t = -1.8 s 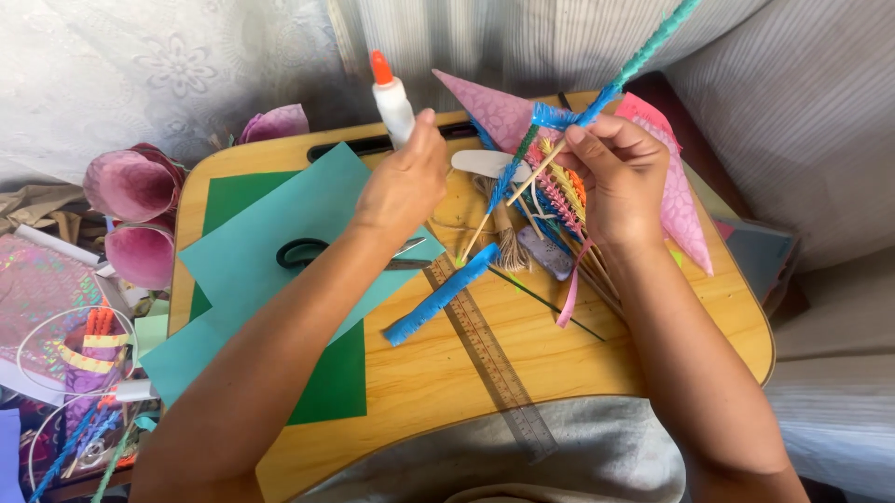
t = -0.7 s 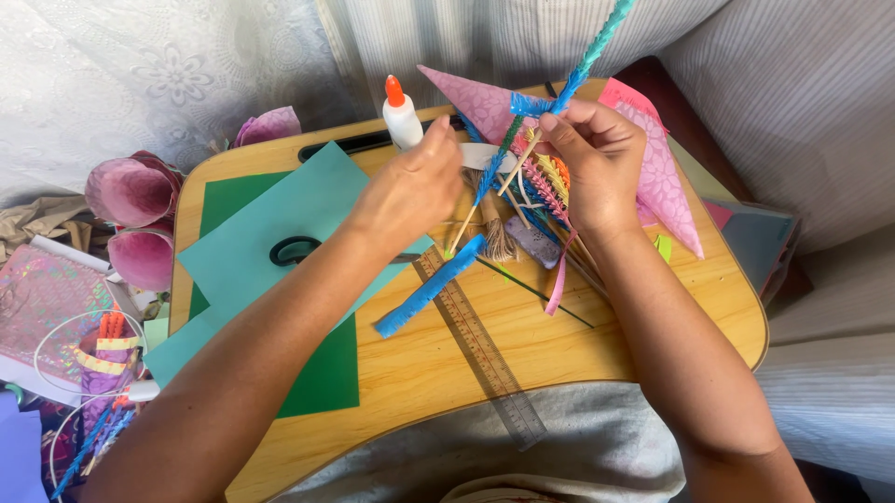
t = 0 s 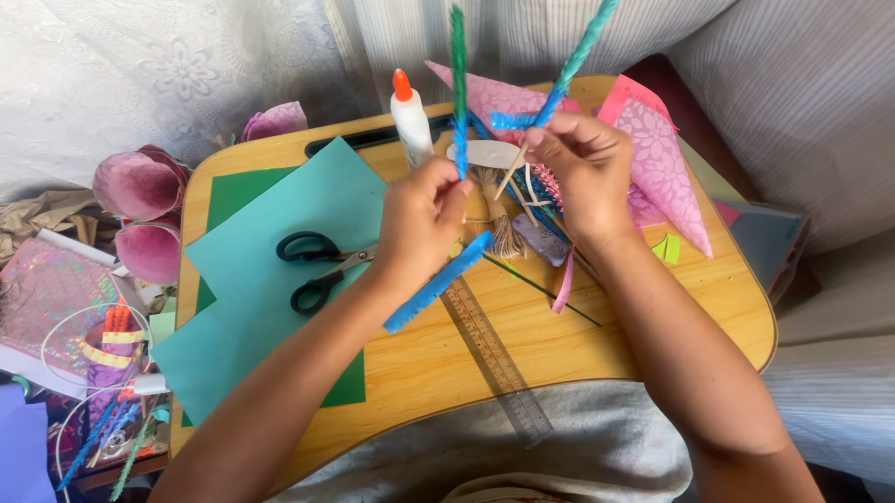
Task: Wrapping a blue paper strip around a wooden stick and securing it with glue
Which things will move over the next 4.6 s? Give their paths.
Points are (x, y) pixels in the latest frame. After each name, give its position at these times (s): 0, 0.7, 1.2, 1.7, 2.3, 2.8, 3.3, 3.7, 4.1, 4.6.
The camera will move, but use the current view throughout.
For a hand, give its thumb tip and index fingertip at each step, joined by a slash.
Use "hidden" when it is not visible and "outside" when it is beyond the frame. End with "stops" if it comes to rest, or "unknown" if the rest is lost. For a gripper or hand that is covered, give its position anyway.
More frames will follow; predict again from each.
wooden stick with teal fringed tip: (552, 102) (493, 144) (491, 138) (491, 136) (491, 138) (600, 89) (526, 127) (518, 129) (518, 134) (525, 135)
wooden stick with dark green and blue fringe: (460, 123) (462, 144) (471, 141) (471, 143) (469, 144) (466, 169) (455, 172) stops
curled blue fringed paper strip: (517, 120) (460, 171) (459, 170) (458, 172) (458, 172) (573, 84) (492, 152) (488, 158) (502, 163) (511, 164)
left hand: (462, 185)/(461, 189) (472, 212)/(466, 209) (470, 212)/(468, 209) (471, 213)/(468, 209) (471, 213)/(470, 209) (449, 224)/(459, 203) (481, 224)/(497, 223) (485, 226)/(499, 228) (491, 227)/(497, 226) (494, 231)/(500, 227)
right hand: (530, 131)/(529, 125) (483, 176)/(477, 171) (479, 175)/(479, 174) (481, 176)/(479, 170) (481, 176)/(479, 169) (591, 100)/(594, 118) (519, 160)/(510, 154) (509, 163)/(501, 138) (531, 142)/(507, 130) (528, 139)/(514, 134)

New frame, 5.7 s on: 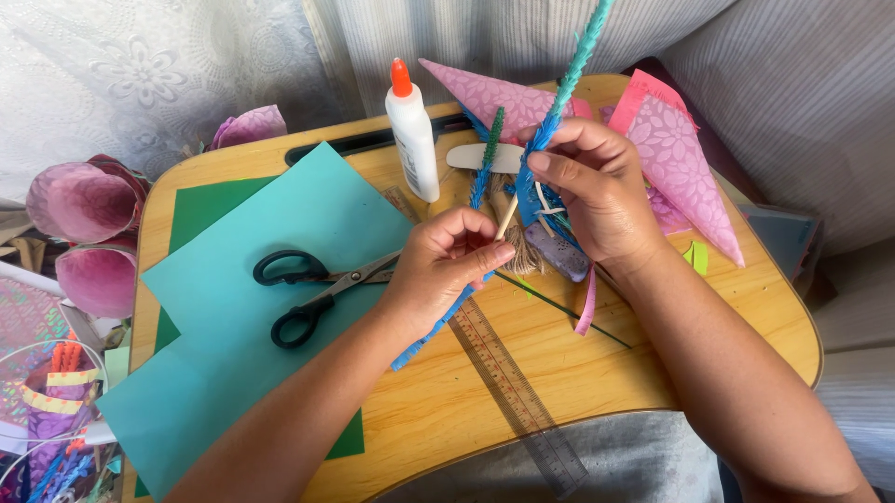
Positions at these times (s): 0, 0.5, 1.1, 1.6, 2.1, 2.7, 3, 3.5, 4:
wooden stick with teal fringed tip: (545, 133) (548, 131) (544, 133) (524, 124) (528, 130) (519, 123) (529, 135) (540, 130) (554, 122)
curled blue fringed paper strip: (527, 179) (503, 182) (533, 170) (493, 168) (520, 152) (518, 160) (524, 166) (531, 158) (538, 156)
left hand: (509, 249)/(502, 245) (512, 244)/(504, 232) (505, 251)/(506, 237) (491, 232)/(500, 222) (489, 234)/(510, 230) (485, 230)/(507, 226) (490, 230)/(511, 230) (489, 231)/(512, 227) (497, 238)/(509, 230)
right hand: (525, 159)/(528, 138) (532, 152)/(539, 149) (546, 142)/(525, 123) (557, 135)/(529, 124) (568, 121)/(528, 104) (604, 108)/(533, 96) (622, 139)/(536, 91) (544, 148)/(546, 124) (549, 144)/(541, 122)

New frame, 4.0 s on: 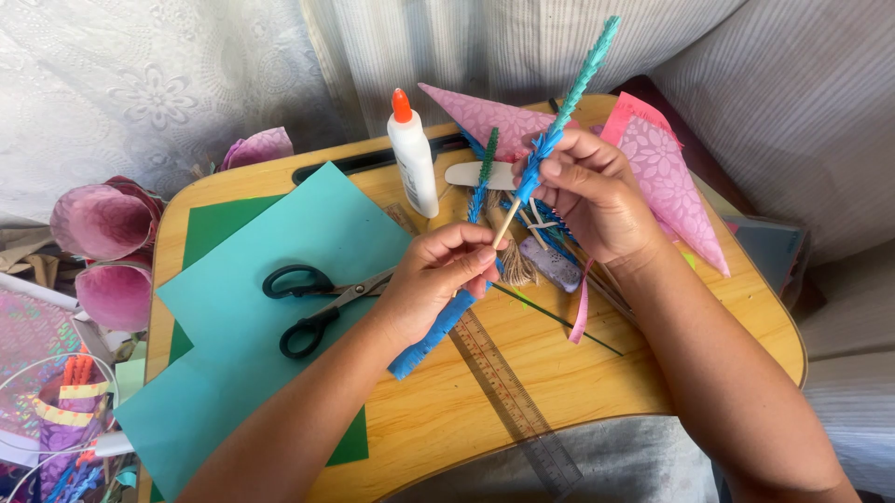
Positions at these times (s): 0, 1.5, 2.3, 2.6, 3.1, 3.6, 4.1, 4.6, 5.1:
wooden stick with teal fringed tip: (544, 145) (533, 145) (529, 152) (532, 158) (501, 138) (478, 136) (482, 137) (493, 139) (477, 142)
curled blue fringed paper strip: (530, 176) (508, 168) (494, 165) (533, 174) (500, 152) (469, 156) (467, 158) (489, 171) (470, 155)
left hand: (494, 253)/(505, 245) (484, 242)/(504, 240) (483, 241)/(503, 240) (483, 243)/(503, 243) (471, 231)/(491, 232) (470, 230)/(482, 224) (476, 231)/(480, 225) (485, 238)/(478, 239) (480, 234)/(479, 236)
right hand: (540, 166)/(532, 145) (572, 140)/(547, 146) (579, 138)/(493, 155) (613, 128)/(520, 116) (671, 117)/(585, 103) (586, 162)/(527, 122) (553, 216)/(546, 108) (549, 255)/(540, 114) (547, 259)/(522, 118)

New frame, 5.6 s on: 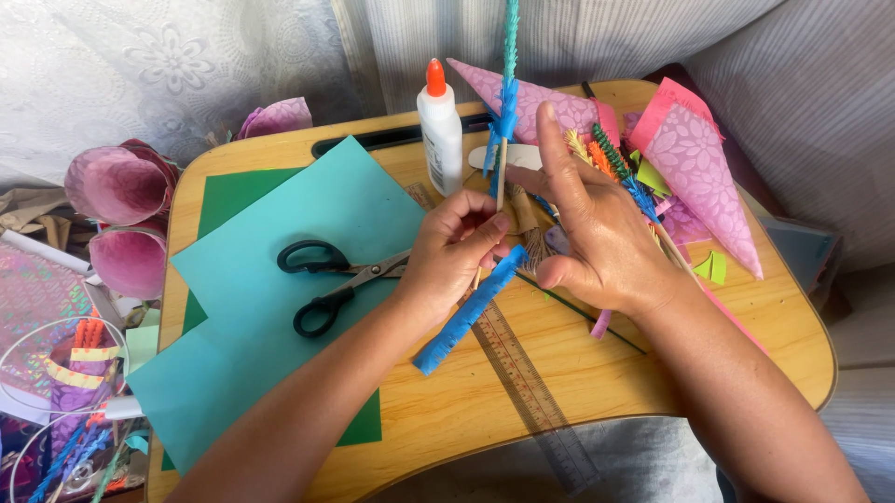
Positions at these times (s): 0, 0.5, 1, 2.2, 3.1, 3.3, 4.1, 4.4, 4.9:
wooden stick with teal fringed tip: (506, 123) (501, 118) (538, 124) (562, 120) (579, 130) (577, 134) (550, 144) (545, 142) (553, 140)
curled blue fringed paper strip: (499, 134) (496, 148) (529, 158) (543, 156) (552, 174) (548, 183) (522, 167) (529, 169) (517, 192)
left hand: (509, 219)/(500, 222) (505, 217)/(498, 217) (516, 231)/(501, 239) (504, 223)/(512, 221) (523, 237)/(530, 233) (516, 225)/(506, 204) (503, 222)/(509, 185) (497, 216)/(494, 184) (491, 214)/(492, 181)
right hand: (550, 278)/(550, 119) (641, 158)/(573, 92) (668, 96)/(608, 88) (590, 142)/(535, 166) (544, 184)/(530, 147) (540, 189)/(528, 155) (547, 167)/(525, 129) (554, 166)/(531, 123) (566, 177)/(541, 113)

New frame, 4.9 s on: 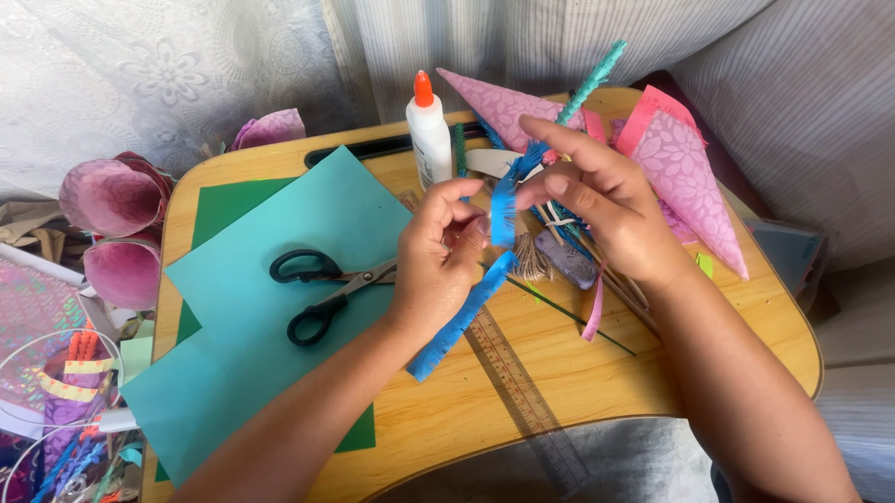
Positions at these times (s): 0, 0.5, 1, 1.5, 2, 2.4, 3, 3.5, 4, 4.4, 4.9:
wooden stick with teal fringed tip: (538, 148) (529, 153) (532, 148) (524, 146) (530, 156) (538, 162) (556, 152) (551, 164) (530, 195) (524, 206) (522, 197)
curled blue fringed paper strip: (505, 198) (518, 185) (521, 171) (515, 175) (525, 190) (530, 181) (534, 188) (521, 199) (515, 226) (497, 240) (500, 229)
left hand: (480, 220)/(481, 188) (487, 222)/(473, 214) (486, 221)/(473, 209) (486, 216)/(474, 205) (487, 220)/(476, 205) (490, 226)/(474, 221) (495, 228)/(484, 214) (492, 231)/(492, 213) (512, 238)/(509, 200) (480, 229)/(495, 204) (484, 220)/(479, 148)
right hand: (551, 183)/(526, 122) (602, 136)/(593, 130) (562, 168)/(549, 123) (509, 199)/(516, 160) (546, 190)/(552, 163) (644, 149)/(604, 127) (555, 178)/(542, 140) (580, 145)/(562, 148) (537, 170)/(542, 178) (535, 177)/(533, 187) (549, 163)/(536, 168)

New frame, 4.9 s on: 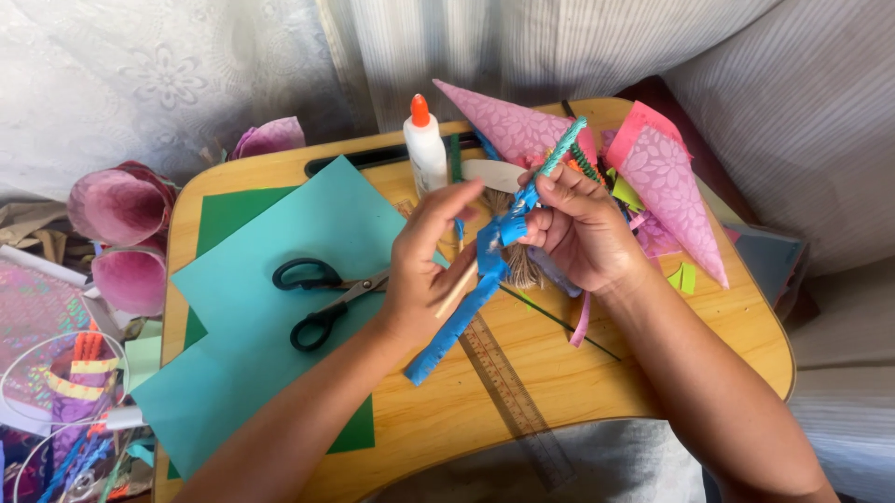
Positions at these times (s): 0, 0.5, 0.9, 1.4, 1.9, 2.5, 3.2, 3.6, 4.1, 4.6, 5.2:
wooden stick with teal fringed tip: (515, 212) (502, 227) (508, 205) (540, 186) (536, 203) (538, 191) (533, 168) (544, 178) stops
curled blue fringed paper strip: (494, 245) (496, 244) (501, 247) (482, 186) (484, 196) (529, 212) (536, 209) (538, 240) (536, 246) (541, 238) (558, 198)
left hand: (478, 238)/(473, 172) (485, 232)/(444, 187) (523, 266)/(464, 203) (425, 187)/(523, 263) (509, 248)/(508, 218) (499, 223)/(522, 194) (510, 199)/(524, 172) (523, 205)/(531, 179) (527, 212)/(529, 195) stops
right hand: (541, 180)/(528, 185) (525, 202)/(514, 205) (535, 185)/(518, 182) (547, 179)/(536, 172) (543, 189)/(532, 185) (540, 205)/(534, 179) (540, 197)/(548, 200) (543, 204)/(550, 192) (538, 213)/(553, 187) (541, 213)/(551, 202) (542, 204)/(552, 204)

